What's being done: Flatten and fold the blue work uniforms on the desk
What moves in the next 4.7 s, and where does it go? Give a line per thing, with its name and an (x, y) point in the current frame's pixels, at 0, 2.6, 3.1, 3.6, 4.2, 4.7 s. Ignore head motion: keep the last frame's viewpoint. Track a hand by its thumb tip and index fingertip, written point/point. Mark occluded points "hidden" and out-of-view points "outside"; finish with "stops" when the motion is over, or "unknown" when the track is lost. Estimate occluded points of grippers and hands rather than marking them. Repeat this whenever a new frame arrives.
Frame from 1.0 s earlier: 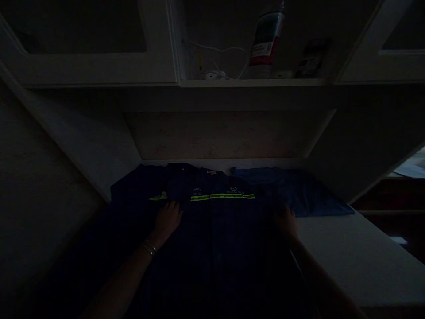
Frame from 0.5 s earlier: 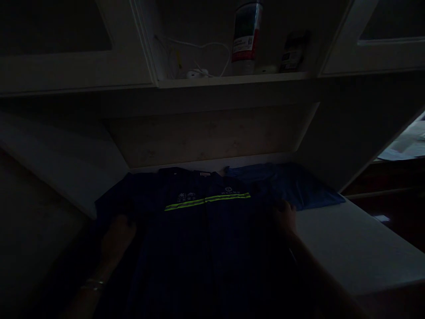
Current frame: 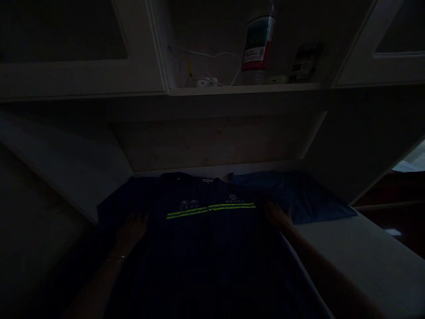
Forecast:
navy work shirt with thin reflective stripes: (209, 248) (209, 242) (209, 248) (212, 247) (217, 248) (219, 245)
right hand: (264, 206)/(262, 202) (276, 268)/(267, 254) (275, 268)/(269, 254) (273, 263)/(268, 251) (289, 229)/(286, 227) (274, 200)/(275, 205)

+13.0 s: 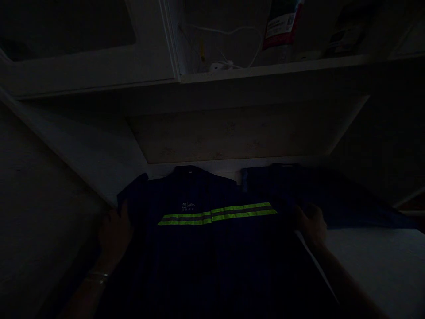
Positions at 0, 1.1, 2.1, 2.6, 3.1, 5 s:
navy work shirt with wide reflective stripes: (211, 248) (211, 239) (213, 230) (213, 237) (212, 239) (223, 238)
left hand: (129, 218)/(125, 202) (180, 205)/(188, 194) (183, 176)/(181, 175) unknown
right hand: (295, 205)/(304, 204) (232, 232)/(228, 218) (273, 172)/(272, 174) (281, 179)/(277, 184) (250, 194)/(247, 187) unknown

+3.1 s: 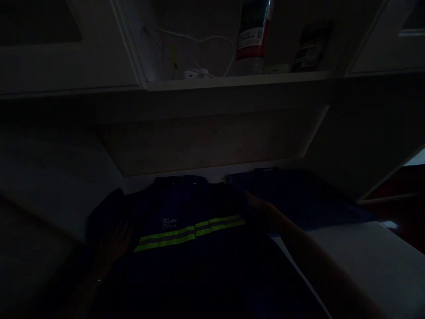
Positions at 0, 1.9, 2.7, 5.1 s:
navy work shirt with wide reflective stripes: (198, 259) (210, 255) (209, 246) (210, 268)
left hand: (123, 240)/(132, 229) (163, 203)/(162, 197) (158, 209)/(153, 204) unknown

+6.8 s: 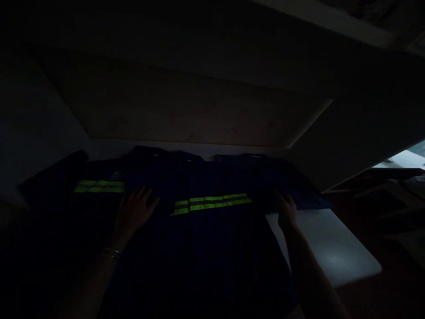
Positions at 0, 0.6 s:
right hand: (275, 193)/(276, 192) (240, 199)/(237, 188)

